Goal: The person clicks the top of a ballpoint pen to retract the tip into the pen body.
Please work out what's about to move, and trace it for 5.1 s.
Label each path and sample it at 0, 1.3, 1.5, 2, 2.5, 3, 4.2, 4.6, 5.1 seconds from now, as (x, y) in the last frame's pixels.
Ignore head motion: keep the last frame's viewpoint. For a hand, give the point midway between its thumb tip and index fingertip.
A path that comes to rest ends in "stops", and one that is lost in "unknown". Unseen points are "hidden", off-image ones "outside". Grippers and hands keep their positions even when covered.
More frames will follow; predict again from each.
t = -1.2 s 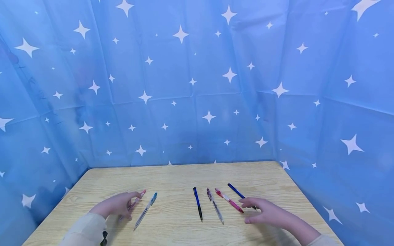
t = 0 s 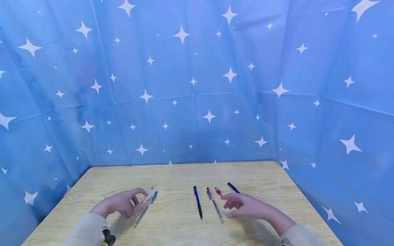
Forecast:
light pink pen: (141, 203) (180, 194) (186, 194) (199, 190) (206, 189) (207, 190) (195, 187) (175, 190) (152, 188)
left hand: (144, 206) (184, 200) (190, 199) (204, 197) (211, 200) (213, 200) (200, 197) (180, 198) (154, 199)
right hand: (229, 205) (208, 190) (207, 185) (209, 175) (211, 173) (212, 174) (215, 176) (225, 185) (238, 193)

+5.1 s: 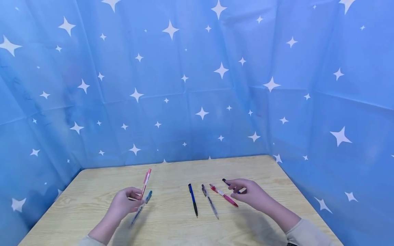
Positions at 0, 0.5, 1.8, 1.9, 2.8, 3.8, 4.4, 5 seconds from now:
light pink pen: (143, 189) (132, 198) (115, 207) (115, 208) stops
clear pen with teal top: (141, 208) (141, 208) (141, 208) (141, 208) (141, 208) (141, 209) (151, 207) (166, 197)
left hand: (148, 200) (133, 208) (119, 214) (120, 214) (122, 209) (143, 215) (150, 215) (168, 205)
right hand: (232, 189) (241, 198) (212, 199) (207, 199) (180, 204) (168, 212) (173, 203) (187, 189)

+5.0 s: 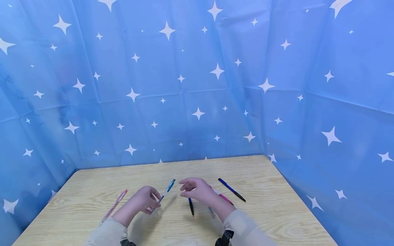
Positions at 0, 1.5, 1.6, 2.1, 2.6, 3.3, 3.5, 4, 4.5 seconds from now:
clear pen with teal top: (163, 197) (201, 181) (201, 182) (200, 183) (198, 181) (175, 186) (167, 189) (149, 195) (136, 203)
left hand: (164, 204) (207, 185) (207, 186) (208, 187) (206, 189) (182, 194) (172, 198) (155, 200) (142, 208)
right hand: (183, 189) (205, 162) (205, 163) (204, 165) (203, 164) (193, 174) (189, 178) (179, 186) (167, 197)

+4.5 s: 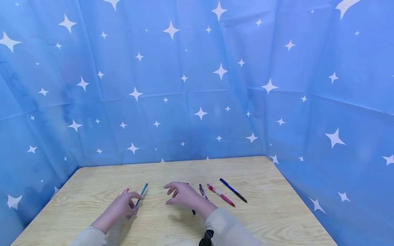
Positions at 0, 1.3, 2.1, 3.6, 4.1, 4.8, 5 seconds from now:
clear pen with teal top: (138, 202) (129, 204) (135, 204) stops
blue pen with black grip: (193, 211) (193, 211) (193, 211) (196, 202) (199, 196) (202, 184) (201, 183)
left hand: (143, 207) (132, 209) (156, 201) (183, 204) (182, 201) (186, 182) (187, 175)
right hand: (169, 196) (167, 198) (191, 192) (195, 207) (194, 196) (194, 186) (193, 184)

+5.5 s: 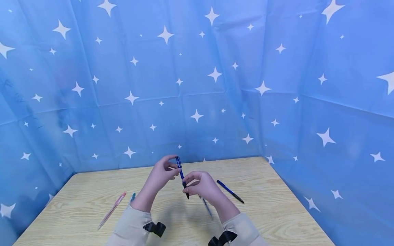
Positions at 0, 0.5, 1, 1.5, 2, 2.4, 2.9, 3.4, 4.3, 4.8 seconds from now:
blue pen with black grip: (183, 178) (183, 175) (183, 176) (183, 177) (183, 175) (183, 177) (183, 187) (185, 198) (185, 205) (188, 205)
left hand: (184, 162) (185, 159) (186, 161) (186, 163) (184, 160) (177, 165) (176, 185) (176, 196) (175, 198) (184, 196)
right hand: (188, 185) (187, 183) (187, 185) (188, 186) (188, 185) (188, 186) (188, 194) (188, 205) (190, 212) (200, 202)

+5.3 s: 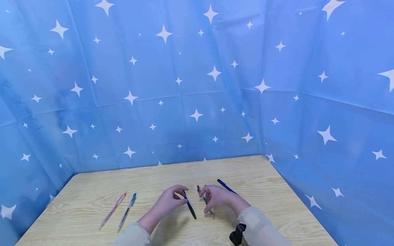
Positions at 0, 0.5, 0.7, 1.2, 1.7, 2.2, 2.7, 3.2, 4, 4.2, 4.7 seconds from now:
clear pen with purple top: (206, 202) (206, 202) (206, 201) (204, 203) (204, 197) (199, 184) (185, 182) (180, 182) (181, 184) (181, 184) (185, 182)
left hand: (193, 196) (197, 198) (197, 199) (195, 198) (194, 194) (188, 177) (185, 160) (188, 160) stops
right hand: (206, 204) (206, 208) (207, 208) (208, 208) (210, 200) (204, 190) (194, 185) (190, 185) (189, 187) (189, 187) (196, 186)

